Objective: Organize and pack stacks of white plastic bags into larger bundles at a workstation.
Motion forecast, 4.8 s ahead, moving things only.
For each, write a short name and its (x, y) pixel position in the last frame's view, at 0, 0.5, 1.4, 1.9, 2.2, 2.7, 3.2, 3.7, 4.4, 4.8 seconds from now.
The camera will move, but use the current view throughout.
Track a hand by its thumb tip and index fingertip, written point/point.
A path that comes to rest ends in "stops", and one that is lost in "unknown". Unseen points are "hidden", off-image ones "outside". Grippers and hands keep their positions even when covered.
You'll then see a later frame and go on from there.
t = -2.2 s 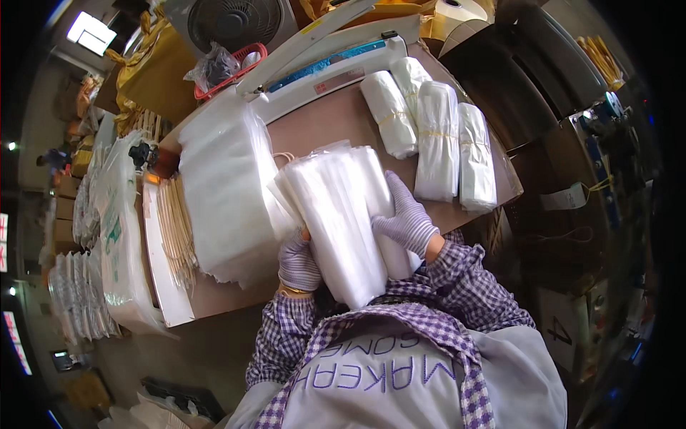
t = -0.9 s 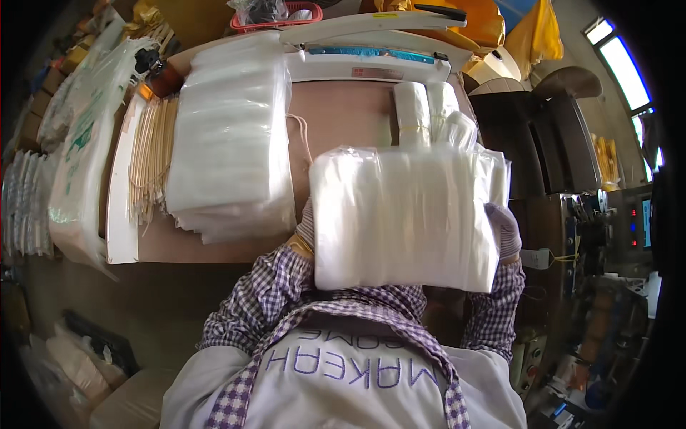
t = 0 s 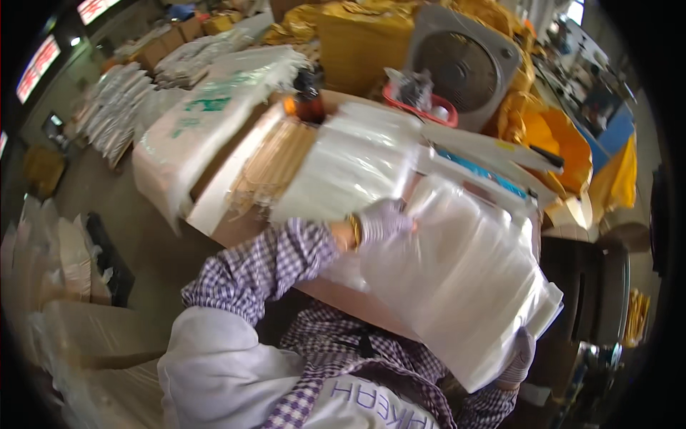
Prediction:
bundle of white plastic bags: (461, 279) (367, 163) (361, 197) (352, 190) stops
bundle of white plastic bags: (493, 246) (493, 246) (493, 246) (493, 246) (493, 246) (490, 225) (435, 274) (416, 284) (423, 283) (420, 294)
left hand: (417, 226)/(415, 226) (372, 84)/(369, 86) (390, 125)/(390, 106) (325, 170)/(306, 166) (331, 176)/(313, 168) (410, 285)/(423, 257) (430, 261)/(443, 270) (424, 279)/(424, 284) (427, 273)/(428, 279) (425, 282)/(428, 291)
right hand: (527, 332)/(520, 312) (392, 230)/(391, 225) (354, 250)/(339, 243) (397, 237)/(399, 224) (435, 237)/(435, 227) (481, 237)/(506, 222) (452, 271)/(444, 259) (430, 315)/(434, 309) (440, 314)/(444, 309) (435, 321)/(440, 318)

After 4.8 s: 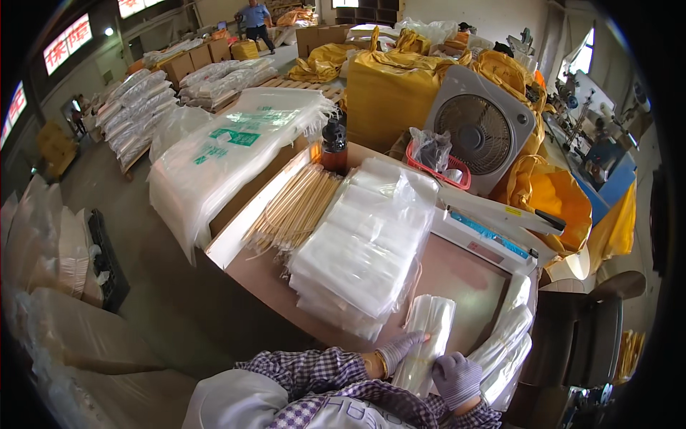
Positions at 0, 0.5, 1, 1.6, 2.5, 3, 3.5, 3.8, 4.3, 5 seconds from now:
bundle of white plastic bags: (426, 343) (432, 331) (447, 328) (446, 326) (433, 357) (446, 355) (443, 351) (436, 350) (457, 353) (478, 356)
left hand: (429, 333)/(430, 341) (433, 319)/(438, 325) (442, 328)/(445, 332) (444, 330)/(448, 330) (427, 353)/(430, 341) (411, 333)/(426, 334) (373, 324)/(391, 332) (387, 321)/(401, 327) (404, 311)/(426, 327) (408, 307)/(438, 328)
right hand: (436, 368)/(441, 365) (426, 411)/(427, 404) (551, 272)/(552, 268) (543, 262)/(539, 252) (435, 364)/(424, 349) (464, 370)/(453, 358) (500, 374)/(497, 361) (495, 376)/(490, 357) (495, 366)/(490, 357) (533, 370)/(530, 346)

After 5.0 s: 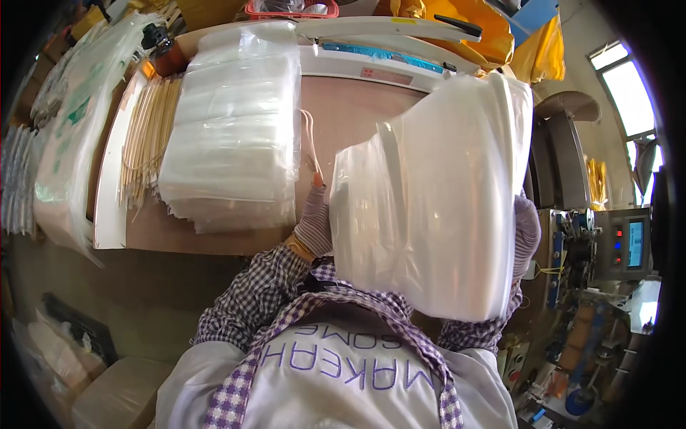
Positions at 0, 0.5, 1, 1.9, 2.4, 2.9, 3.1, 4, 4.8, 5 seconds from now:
bundle of white plastic bags: (429, 204) (399, 205) (365, 207) (370, 215) (345, 204) (333, 202) (346, 199) (377, 204) (387, 216) (382, 218)
left hand: (310, 169)/(364, 178) (333, 198)/(330, 192) (342, 202)/(344, 194) (311, 200)/(314, 195) (272, 174)/(283, 169) (272, 177)/(278, 164) (280, 173)/(284, 161) (331, 186)/(328, 173) (320, 204)/(304, 173) (341, 210)/(326, 174)
right hand: (516, 207)/(497, 172) (485, 214)/(474, 203) (391, 209)/(387, 197) (445, 227)/(434, 220) (410, 206)/(390, 197) (381, 206)/(367, 190) (418, 200)/(398, 192) (441, 196)/(434, 194) (462, 226)/(456, 218) (458, 227)/(453, 217)

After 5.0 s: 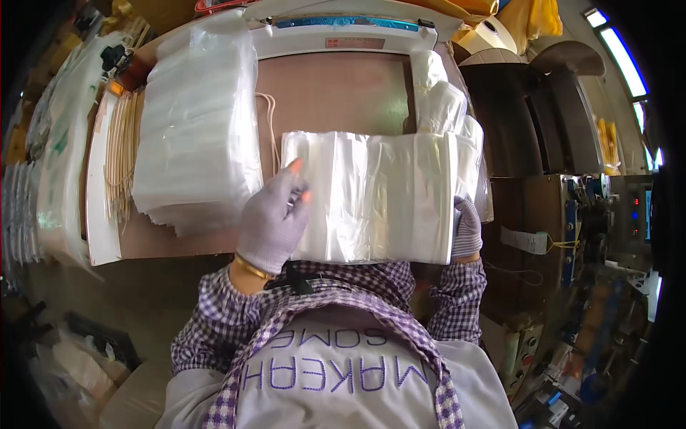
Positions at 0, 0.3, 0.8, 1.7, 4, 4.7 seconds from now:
bundle of white plastic bags: (370, 197) (374, 198) (377, 191) (375, 194) (207, 111) (224, 116)
left hand: (311, 196)/(291, 160) (355, 150)/(340, 132) (392, 233)/(399, 193) (391, 231)/(394, 189) (177, 62)/(184, 63) (179, 51)/(177, 47)
right hand: (456, 201)/(450, 191) (455, 204)/(449, 191) (459, 200)/(474, 177) (454, 194)/(484, 165) (186, 176)/(192, 171) (222, 93)/(218, 72)

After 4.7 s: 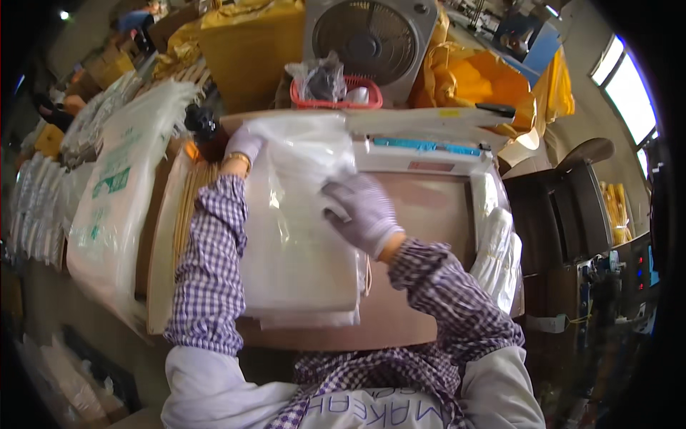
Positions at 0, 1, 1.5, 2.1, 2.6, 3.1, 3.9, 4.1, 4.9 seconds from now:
bundle of white plastic bags: (491, 252) (491, 252) (492, 262) (493, 269) (418, 277) (426, 277) (431, 270) (425, 273) (449, 304)
left hand: (261, 135)/(257, 129) (266, 129)/(250, 121) (330, 163)/(321, 137) (390, 223)/(391, 208) (411, 290)/(413, 271) (420, 300)/(424, 281) (427, 300)/(433, 283) (421, 296)/(425, 283) (425, 315)/(411, 279)
right hand: (331, 211)/(329, 189) (288, 214)/(302, 170) (471, 246)/(498, 216) (496, 257)/(491, 251) (440, 272)/(454, 246) (442, 279)/(446, 271) (507, 83)/(508, 76) (483, 202)/(475, 192) (449, 322)/(435, 295)

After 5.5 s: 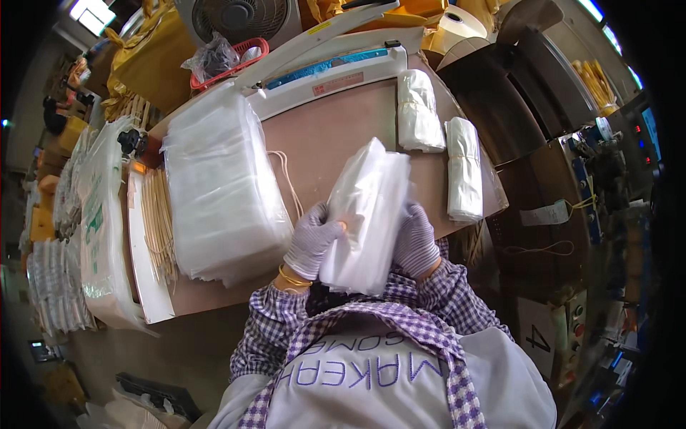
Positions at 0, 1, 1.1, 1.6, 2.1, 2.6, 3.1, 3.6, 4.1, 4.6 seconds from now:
bundle of white plastic bags: (364, 220) (363, 215) (369, 211) (393, 213) (397, 212) (366, 210) (361, 173) (311, 241) (277, 188) (220, 179)
left hand: (345, 224)/(344, 210) (312, 216)/(335, 209) (307, 218)/(331, 211) (335, 201)/(349, 201) (361, 202)/(362, 200) (326, 187)/(340, 176) (298, 110)/(315, 113) (205, 260)/(234, 209) (228, 266)/(230, 239) (217, 249)/(225, 243)
right hand: (409, 202)/(382, 197) (404, 197)/(393, 186) (436, 186)/(425, 180) (448, 190)/(442, 190) (445, 192)/(438, 190) (411, 193)/(404, 177) (468, 242)/(446, 232) (450, 231)/(380, 207) (360, 106)/(345, 96) (226, 94)/(228, 96)

